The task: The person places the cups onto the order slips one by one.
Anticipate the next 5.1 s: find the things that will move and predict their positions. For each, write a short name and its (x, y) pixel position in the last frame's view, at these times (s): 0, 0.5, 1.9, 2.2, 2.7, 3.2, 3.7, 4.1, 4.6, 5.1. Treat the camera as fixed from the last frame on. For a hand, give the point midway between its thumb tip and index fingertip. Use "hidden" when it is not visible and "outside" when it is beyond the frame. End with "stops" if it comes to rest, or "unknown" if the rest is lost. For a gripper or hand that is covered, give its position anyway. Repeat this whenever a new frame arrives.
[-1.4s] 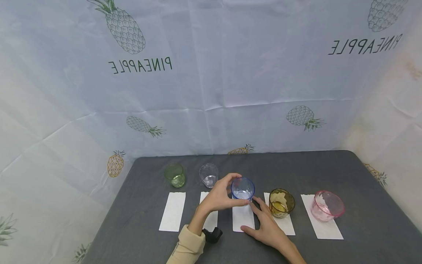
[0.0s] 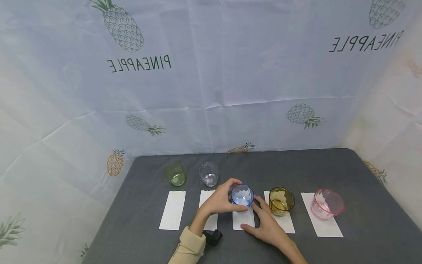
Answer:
left hand: (245, 198) (246, 199) (242, 190) (231, 180) (210, 170) (206, 169) stops

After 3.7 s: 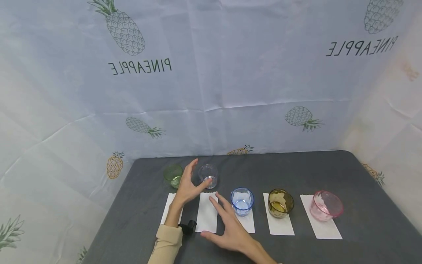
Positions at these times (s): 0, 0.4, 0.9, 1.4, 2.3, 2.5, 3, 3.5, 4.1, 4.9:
left hand: (203, 171) (203, 172) (204, 172) (204, 173) (207, 174) (208, 174) (207, 174) (208, 174) (206, 175) (207, 183)

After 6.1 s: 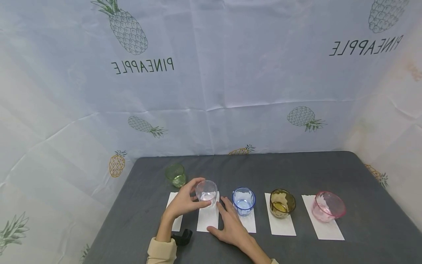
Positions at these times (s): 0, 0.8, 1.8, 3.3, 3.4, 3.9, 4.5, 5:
clear glass cup: (206, 193) (207, 200) stops
left hand: (207, 193) (208, 200) (209, 202) (208, 200) (207, 199) (192, 184) (172, 172) (170, 172)
right hand: (212, 219) (212, 218) (212, 218) (209, 207) (208, 206) (200, 207) (179, 211) (163, 222)

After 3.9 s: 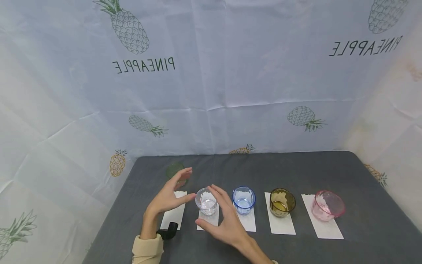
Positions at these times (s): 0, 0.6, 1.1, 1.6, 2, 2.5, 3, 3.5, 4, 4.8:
left hand: (192, 183) (172, 171) stops
right hand: (200, 206) (180, 210) (164, 221) (169, 221) (171, 219) (173, 220) (175, 220) (177, 218) stops

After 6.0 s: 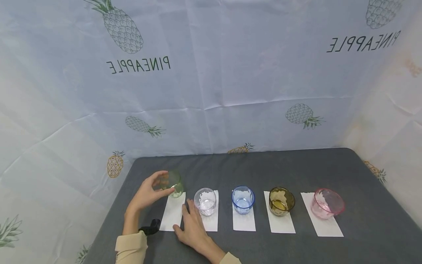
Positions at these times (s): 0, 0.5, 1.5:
green glass cup: (170, 183) (168, 194) (169, 203)
left hand: (169, 182) (166, 193) (167, 203)

